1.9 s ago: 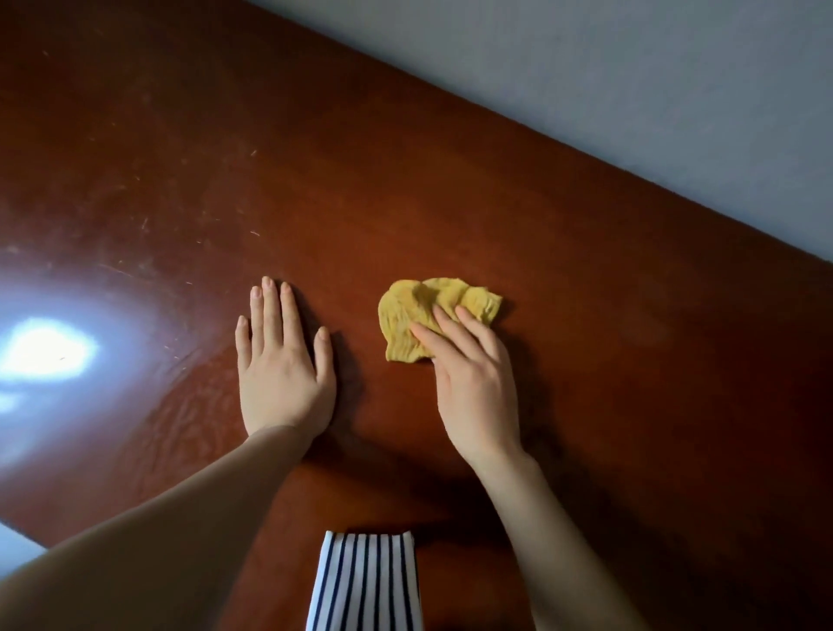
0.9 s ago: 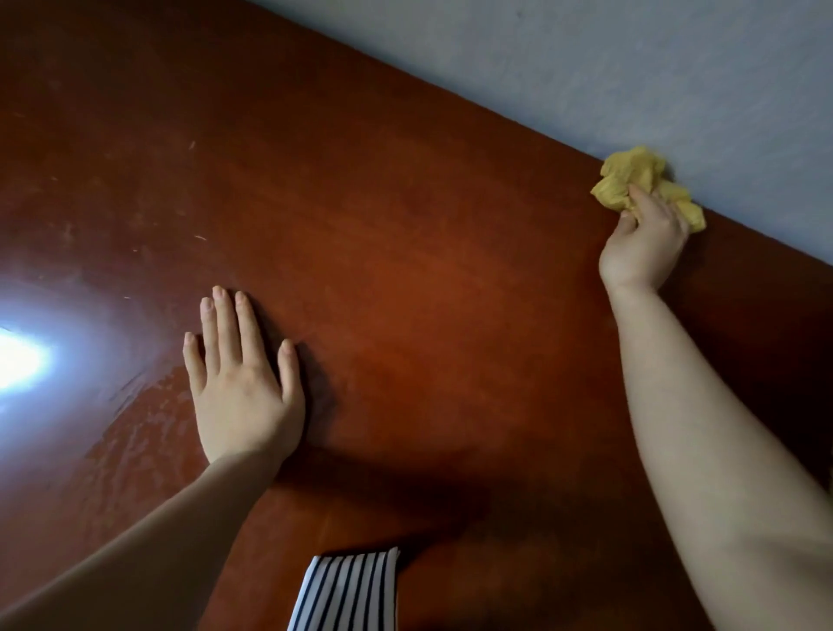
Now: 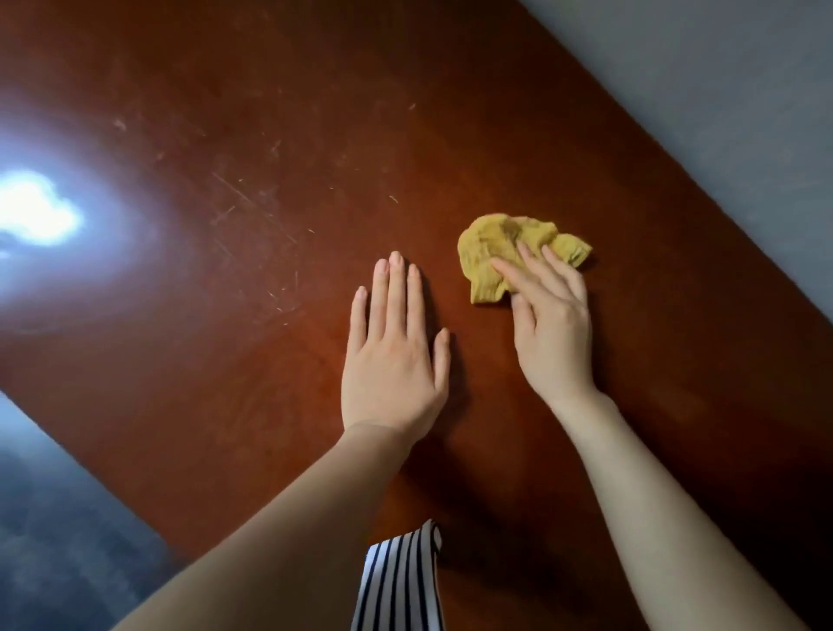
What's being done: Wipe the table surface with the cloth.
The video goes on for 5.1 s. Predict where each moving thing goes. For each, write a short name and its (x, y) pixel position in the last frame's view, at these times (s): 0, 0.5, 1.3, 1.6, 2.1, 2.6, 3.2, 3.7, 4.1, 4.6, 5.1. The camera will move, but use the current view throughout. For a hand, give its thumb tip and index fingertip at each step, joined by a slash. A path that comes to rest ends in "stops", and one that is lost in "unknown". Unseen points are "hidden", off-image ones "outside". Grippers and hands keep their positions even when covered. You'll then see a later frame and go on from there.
yellow cloth: (514, 255) (500, 88) (376, 300) (308, 458) (262, 567) (122, 389) (279, 556) outside outside (616, 568) outside
left hand: (443, 322)/(407, 260) (442, 319)/(412, 261) (305, 488)/(207, 360) (216, 575)/(83, 437) (144, 562)/(78, 468) (66, 613)/outside (216, 612)/(201, 501) outside/(451, 580) (471, 613)/(505, 531) (429, 563)/(476, 491) (425, 554)/(474, 490)
right hand: (517, 294)/(496, 258) (500, 112)/(486, 75) (387, 338)/(347, 302) (338, 494)/(276, 464) (315, 588)/(235, 580) (157, 416)/(93, 390) (293, 610)/(255, 565) outside outside (583, 610)/(597, 551) outside

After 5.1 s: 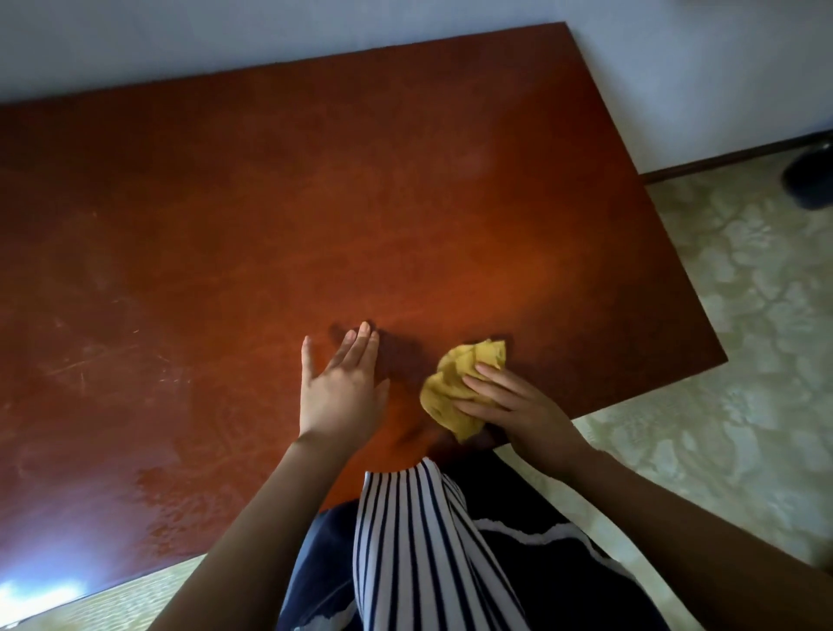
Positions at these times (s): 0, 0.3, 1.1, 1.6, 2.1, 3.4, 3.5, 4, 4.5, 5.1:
yellow cloth: (463, 384) (509, 346) (418, 214) (418, 299) (281, 274) (135, 246) (134, 278) (124, 366) (85, 191) (45, 266)
left hand: (388, 368)/(372, 318) (393, 366)/(372, 316) (389, 358)/(373, 314) (373, 336)/(371, 328) (126, 342)/(139, 305) (30, 321)/(17, 266) (19, 349)/(11, 292) (19, 362)/outside outside outside
right hand: (507, 408)/(461, 398) (546, 368)/(505, 354) (443, 237)/(400, 220) (428, 343)/(409, 316) (277, 318)/(269, 290) (152, 279)/(126, 258) (150, 315)/(123, 293) (112, 407)/(119, 376) (90, 225)/(81, 198) (39, 305)/(34, 277)

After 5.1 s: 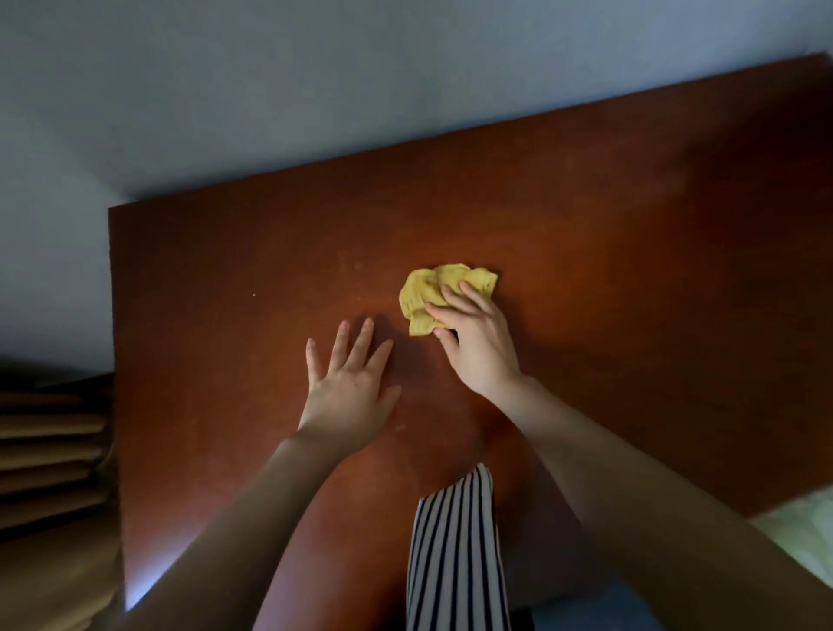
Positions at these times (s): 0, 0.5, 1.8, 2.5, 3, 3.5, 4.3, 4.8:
yellow cloth: (442, 294) (453, 509) (463, 526) (643, 472) (524, 529) (403, 476) (384, 476) (534, 420)
left hand: (400, 376)/(389, 329) (374, 580)/(390, 484) (396, 554)/(404, 475) (386, 606)/(402, 489) (397, 596)/(410, 485) (332, 504)/(318, 430) (331, 449)/(306, 386) (360, 356)/(348, 314)
right hand: (438, 329)/(427, 304) (430, 544)/(430, 508) (456, 565)/(446, 522) (633, 499)/(631, 464) (519, 575)/(503, 530) (411, 514)/(393, 483) (396, 520)/(375, 498) (527, 458)/(524, 433)

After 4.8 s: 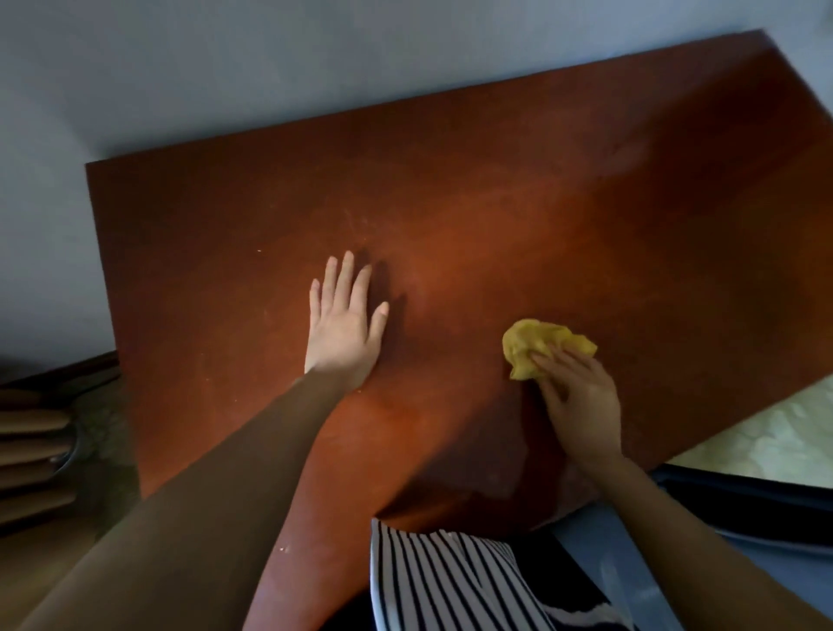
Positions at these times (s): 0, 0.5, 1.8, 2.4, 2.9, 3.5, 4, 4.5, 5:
yellow cloth: (543, 347) (487, 208) (320, 149) (390, 271) (421, 174) (326, 155) (454, 233) (507, 117) (367, 135)
left hand: (380, 298)/(363, 260) (369, 277)/(346, 244) (360, 278)/(326, 244) (349, 277)/(326, 246) (356, 276)/(333, 241) (353, 278)/(334, 243) (361, 277)/(340, 241) (362, 280)/(345, 249) (362, 280)/(345, 252)
right hand: (539, 382)/(535, 361) (478, 229)/(476, 216) (336, 163)/(320, 159) (411, 298)/(393, 290) (437, 196)/(421, 184) (328, 178)/(314, 166) (454, 258)/(445, 240) (494, 126)/(496, 120) (358, 158)/(348, 144)

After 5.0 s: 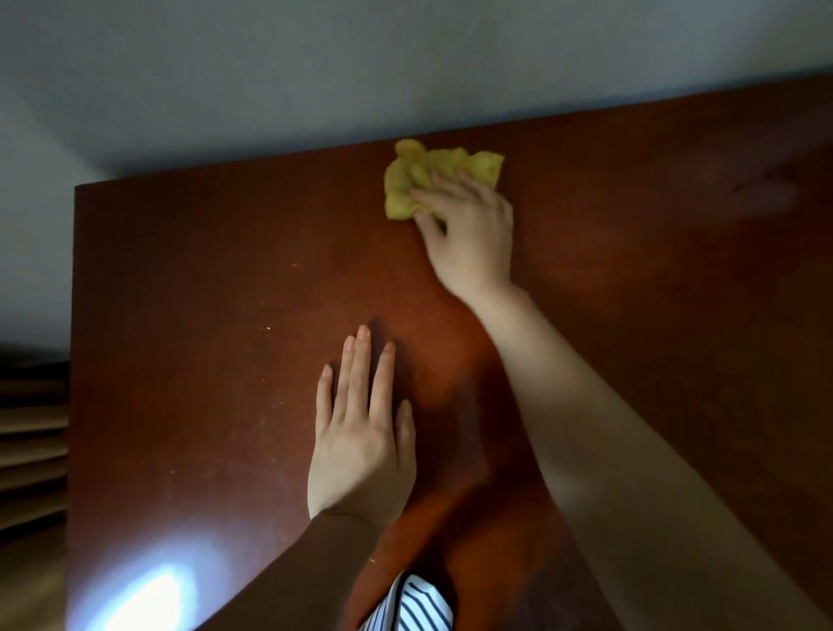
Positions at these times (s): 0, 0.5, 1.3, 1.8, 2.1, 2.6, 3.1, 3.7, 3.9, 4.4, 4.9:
yellow cloth: (436, 177) (476, 330) (737, 113) (602, 133) (548, 232) (459, 534) outside hidden hidden outside outside
left hand: (401, 395)/(384, 342) (421, 406)/(390, 342) (534, 251)/(512, 200) (518, 289)/(507, 230) (478, 363)/(476, 298) outside/(291, 551) outside unknown
right hand: (419, 208)/(409, 185) (484, 369)/(467, 345) (723, 131)/(710, 109) (592, 161)/(574, 139) (542, 268)/(524, 242) (440, 568)/(436, 519) outside unknown

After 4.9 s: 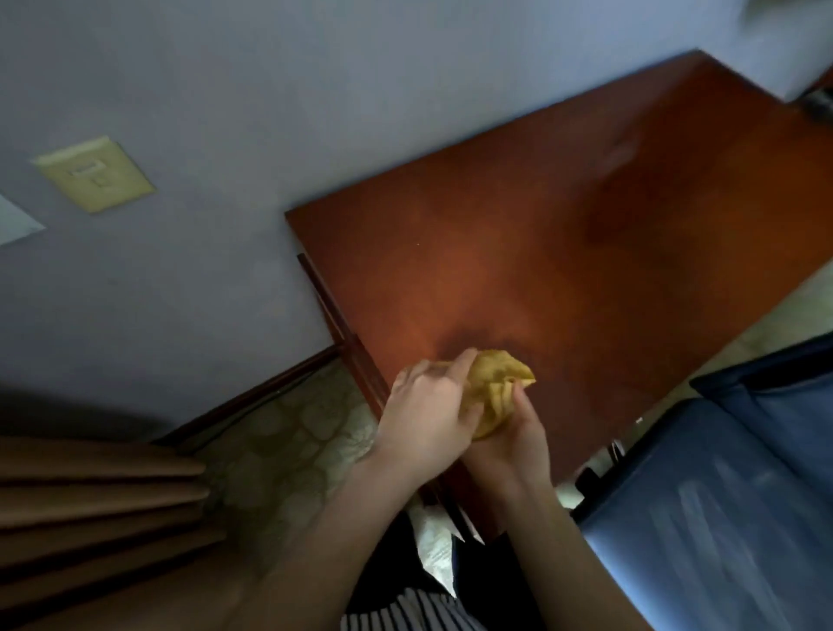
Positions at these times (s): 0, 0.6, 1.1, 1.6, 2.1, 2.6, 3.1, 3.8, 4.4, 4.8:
yellow cloth: (495, 388) (560, 391) (526, 377) (512, 469) (658, 360) (528, 435) (491, 493) (539, 356) (454, 435) (564, 430)
left hand: (482, 393)/(474, 332) (499, 500)/(477, 441) (506, 521)/(448, 445) (497, 539)/(445, 444) (500, 549)/(449, 445) (474, 516)/(449, 443) (440, 478)/(422, 436) (440, 449)/(415, 404) (438, 419)/(424, 371) (474, 406)/(416, 354)
right hand: (507, 378)/(472, 364) (546, 420)/(549, 385) (521, 407)/(531, 368) (536, 495)/(524, 471) (669, 384)/(672, 363) (533, 465)/(531, 425) (533, 514)/(505, 489) (538, 383)/(538, 349) (465, 470)/(455, 439) (583, 465)/(576, 437)

